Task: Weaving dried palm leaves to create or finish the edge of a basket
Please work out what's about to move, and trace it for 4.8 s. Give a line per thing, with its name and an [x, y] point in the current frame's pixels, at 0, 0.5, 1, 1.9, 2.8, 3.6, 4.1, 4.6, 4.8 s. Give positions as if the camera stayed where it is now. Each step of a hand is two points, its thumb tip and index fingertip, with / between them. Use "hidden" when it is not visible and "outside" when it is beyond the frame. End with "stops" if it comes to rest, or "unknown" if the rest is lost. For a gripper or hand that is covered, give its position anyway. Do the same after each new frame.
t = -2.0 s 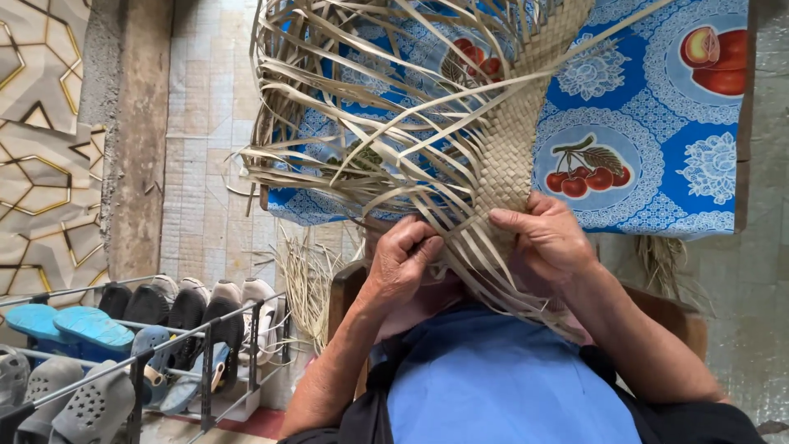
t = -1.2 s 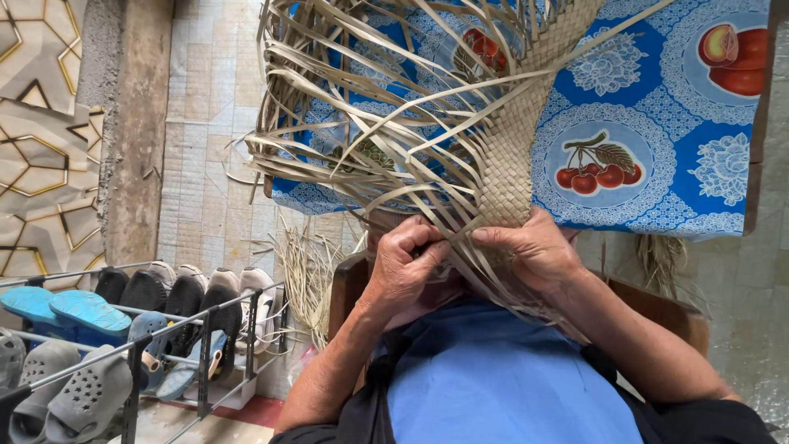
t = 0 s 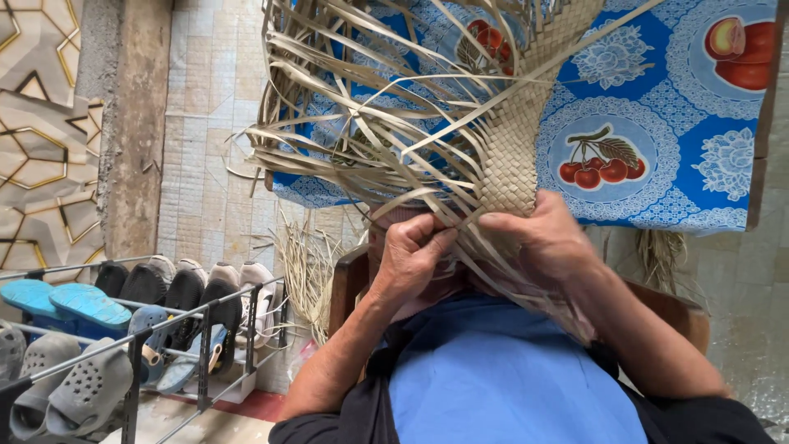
woven palm-leaf basket piece with loose strands: [509, 142] [511, 137] [509, 145] [515, 140] [513, 140] [513, 139] [515, 133] stops
left hand: [458, 231]/[456, 239] [446, 238]/[449, 246] [454, 227]/[455, 225] [462, 228]/[461, 224] [452, 217]/[455, 222] [464, 216]/[465, 216] [468, 219]/[465, 223] [470, 221]/[464, 226] [468, 218]/[458, 228]
right hand: [475, 225]/[491, 211] [440, 221]/[449, 226] [461, 283]/[474, 284] [479, 226]/[458, 226] [470, 241]/[478, 239] [490, 242]/[486, 244] [495, 221]/[476, 204] [463, 202]/[472, 204] [468, 206]/[477, 212]

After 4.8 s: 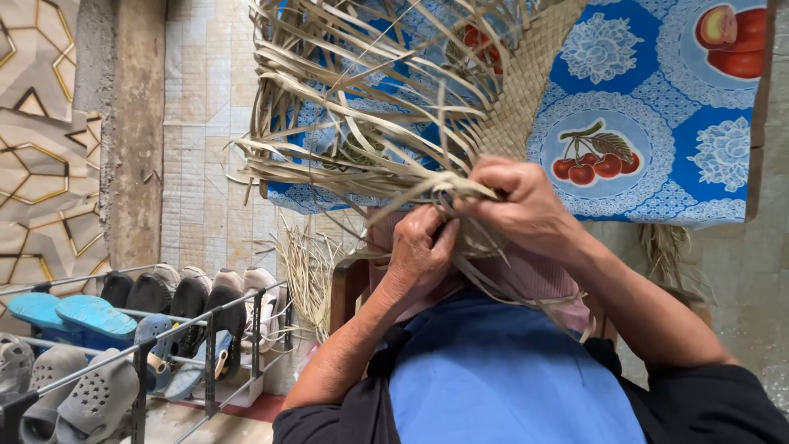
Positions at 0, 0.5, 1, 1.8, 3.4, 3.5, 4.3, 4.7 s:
woven palm-leaf basket piece with loose strands: [504, 130] [501, 135] [501, 133] [496, 132] [515, 116] [515, 117] [499, 140] [495, 148]
left hand: [460, 217]/[450, 227] [456, 213]/[458, 223] [460, 213]/[454, 228] [448, 207]/[445, 226] [483, 190]/[474, 199] [483, 189]/[474, 199] [461, 208]/[460, 206] [457, 212]/[457, 211]
right hand: [458, 206]/[467, 211] [503, 244]/[505, 238] [478, 240]/[482, 239] [489, 217]/[485, 196] [575, 393]/[552, 352] [575, 393]/[552, 352] [563, 317]/[576, 272] [470, 283]/[499, 255]

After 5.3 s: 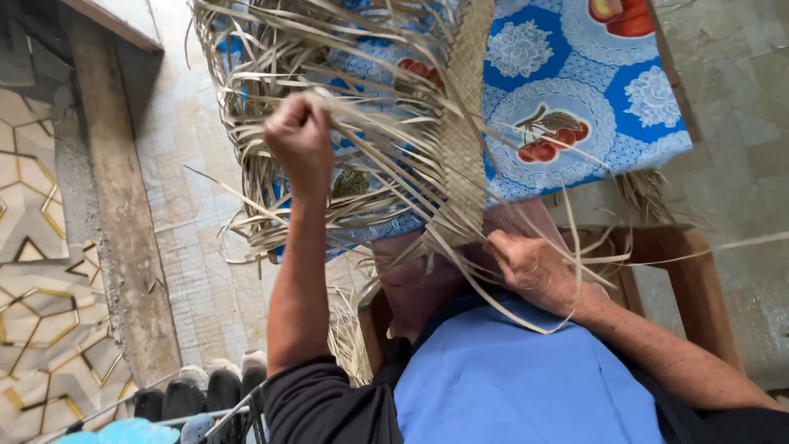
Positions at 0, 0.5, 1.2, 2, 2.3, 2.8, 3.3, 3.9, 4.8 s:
woven palm-leaf basket piece with loose strands: [461, 136] [479, 126] [471, 117] [473, 107] [474, 102] [472, 108] [472, 102] [459, 110] [462, 121]
left hand: [316, 97]/[329, 104] [380, 197]/[386, 205] [444, 200]/[432, 229] [446, 190]/[438, 189] [439, 176]/[434, 193] [435, 223]/[425, 217] [206, 296]/[160, 318] [421, 196]/[407, 203] [425, 202]/[424, 206]

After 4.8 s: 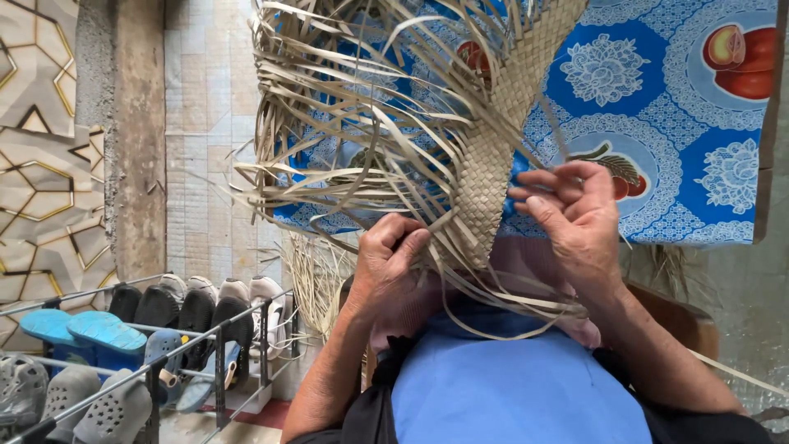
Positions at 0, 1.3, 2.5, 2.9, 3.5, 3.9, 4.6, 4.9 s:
woven palm-leaf basket piece with loose strands: [487, 154] [487, 170] stops
left hand: [428, 233]/[425, 234] [440, 250]/[444, 252] [435, 251]/[437, 253] [435, 252]/[437, 249] [439, 245]/[444, 242] [440, 244]/[445, 239] [450, 246]/[447, 238] [446, 237]/[447, 242]
right hand: [530, 200]/[553, 169] [456, 236]/[457, 217] [514, 237]/[525, 219] [432, 248]/[429, 242] [464, 273]/[463, 262] [462, 265]/[470, 254] [459, 246]/[439, 241] [453, 234]/[437, 226]

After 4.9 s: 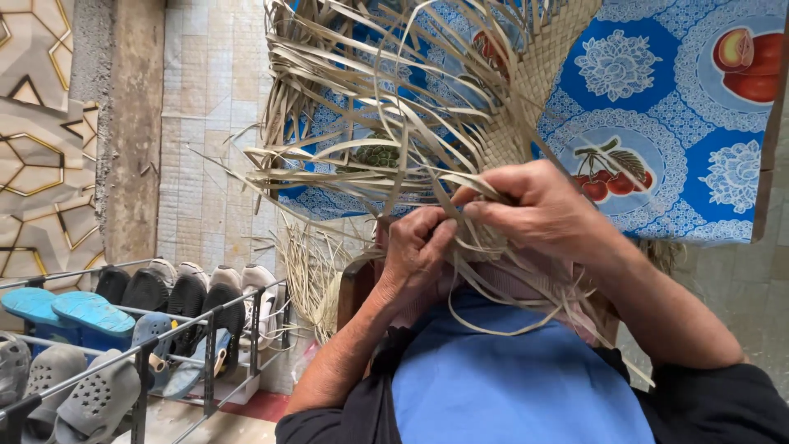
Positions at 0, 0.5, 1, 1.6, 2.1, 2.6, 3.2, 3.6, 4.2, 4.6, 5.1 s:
left hand: [457, 217]/[459, 222] [455, 220]/[456, 223] [467, 227]/[467, 226] [459, 222]/[460, 219] [464, 217]/[461, 225] [459, 215]/[466, 216] [470, 218]/[471, 218] [468, 214]/[470, 213] [464, 212]/[465, 227] [464, 214]/[460, 221] [471, 209]/[461, 222]
right hand: [470, 210]/[453, 203] [466, 251]/[473, 249] [480, 252]/[491, 261] [485, 241]/[474, 245] [474, 223]/[466, 212] [478, 236]/[487, 242] [487, 239]/[494, 241] [493, 245]/[486, 248] [500, 223]/[495, 209] [471, 201]/[471, 199] [502, 246]/[514, 243]

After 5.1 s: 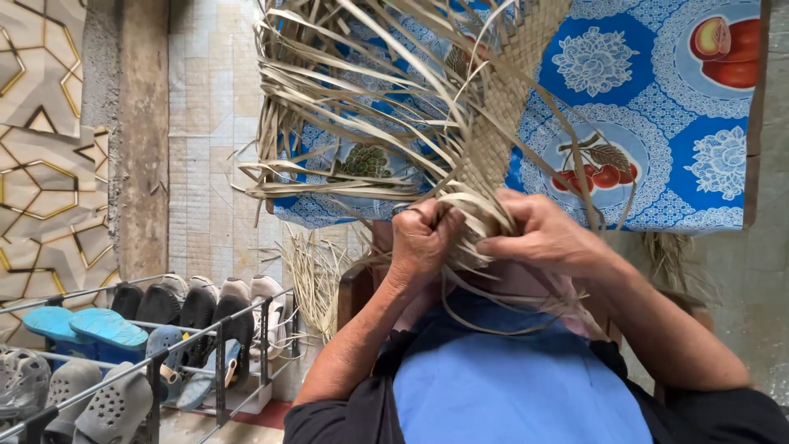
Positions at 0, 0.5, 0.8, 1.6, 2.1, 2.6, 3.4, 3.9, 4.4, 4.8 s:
left hand: [455, 211]/[446, 225] [469, 209]/[465, 210] [448, 218]/[452, 209] [418, 166]/[418, 173] [337, 98]/[279, 85] [439, 216]/[420, 239] [447, 201]/[434, 199] [442, 179]/[431, 191] [467, 297]/[466, 263] [443, 234]/[409, 204]
right hand: [482, 246]/[494, 242] [487, 311]/[466, 283] [619, 238]/[631, 269] [488, 270]/[502, 274] [513, 265]/[510, 263] [470, 236]/[465, 227] [454, 197]/[438, 185] [434, 311]/[413, 300] [443, 212]/[433, 203] [439, 211]/[432, 206]

